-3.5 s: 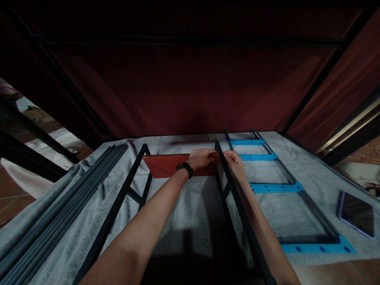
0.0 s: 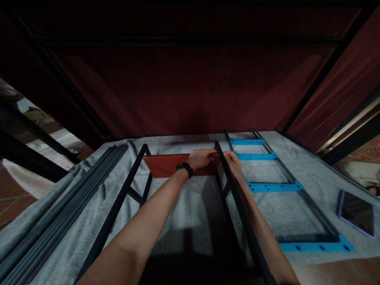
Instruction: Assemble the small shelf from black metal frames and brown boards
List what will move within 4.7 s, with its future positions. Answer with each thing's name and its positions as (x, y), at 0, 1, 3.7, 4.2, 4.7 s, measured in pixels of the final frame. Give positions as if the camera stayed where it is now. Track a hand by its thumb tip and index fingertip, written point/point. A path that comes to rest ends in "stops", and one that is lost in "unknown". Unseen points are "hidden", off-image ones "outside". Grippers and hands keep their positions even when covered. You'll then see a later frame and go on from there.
brown board: (178, 165) (177, 164) (160, 175) (157, 177) (153, 179)
right hand: (225, 154)/(223, 156) (226, 153)/(224, 155) (146, 169)/(134, 165) (141, 169)/(131, 166) (137, 173)/(128, 170)

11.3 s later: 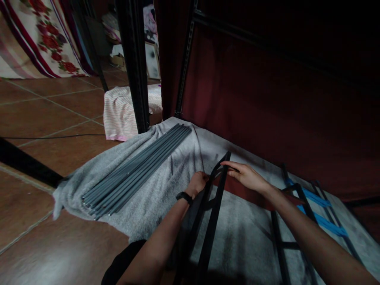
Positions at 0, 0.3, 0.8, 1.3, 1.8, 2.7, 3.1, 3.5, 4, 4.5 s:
black metal side frame: (210, 219) (210, 219) (210, 219) (210, 219) (210, 221) (213, 216) (215, 215) (220, 213) (224, 209) (223, 211)
left hand: (207, 180)/(210, 182) (207, 181)/(211, 181) (207, 181)/(211, 183) (208, 180)/(211, 182) (222, 172)/(222, 174) (227, 174)/(226, 171) (229, 175)/(226, 172) stops
right hand: (229, 173)/(220, 164) (229, 173)/(219, 164) (229, 173)/(220, 164) (230, 173)/(220, 163) (229, 172)/(228, 170) (246, 176)/(248, 179) stops

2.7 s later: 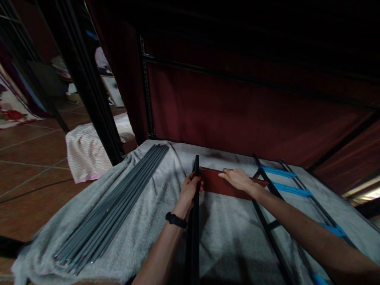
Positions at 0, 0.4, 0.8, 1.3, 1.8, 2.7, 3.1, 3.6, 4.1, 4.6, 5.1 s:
black metal side frame: (194, 218) (195, 216) (197, 213) (199, 209) (198, 211) (196, 218) stops
left hand: (202, 177)/(201, 175) (204, 178)/(202, 176) (204, 179)/(201, 176) (205, 179)/(201, 177) (205, 179)/(203, 176) (197, 179)/(198, 177) (166, 214)/(167, 214) (170, 212)/(170, 212) (188, 174)/(192, 172) stops
right hand: (220, 174)/(225, 176) (221, 174)/(226, 177) (222, 174)/(226, 176) (222, 174)/(225, 177) (222, 174)/(225, 177) (204, 174)/(194, 166) (205, 175)/(195, 168) (205, 175)/(195, 167) stops

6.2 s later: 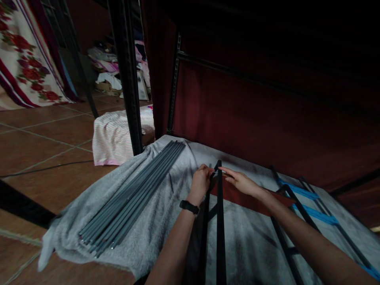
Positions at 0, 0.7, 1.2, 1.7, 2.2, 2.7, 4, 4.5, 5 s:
left hand: (210, 172)/(216, 173) (213, 174)/(219, 173) (217, 173)/(217, 171) (220, 172)/(216, 170) stops
right hand: (227, 179)/(219, 168) (226, 179)/(219, 168) (225, 178)/(220, 176) (225, 178)/(219, 174) (225, 178)/(221, 176) (225, 177)/(221, 175) (232, 179)/(230, 175) (237, 179)/(231, 176) (237, 179)/(231, 176)

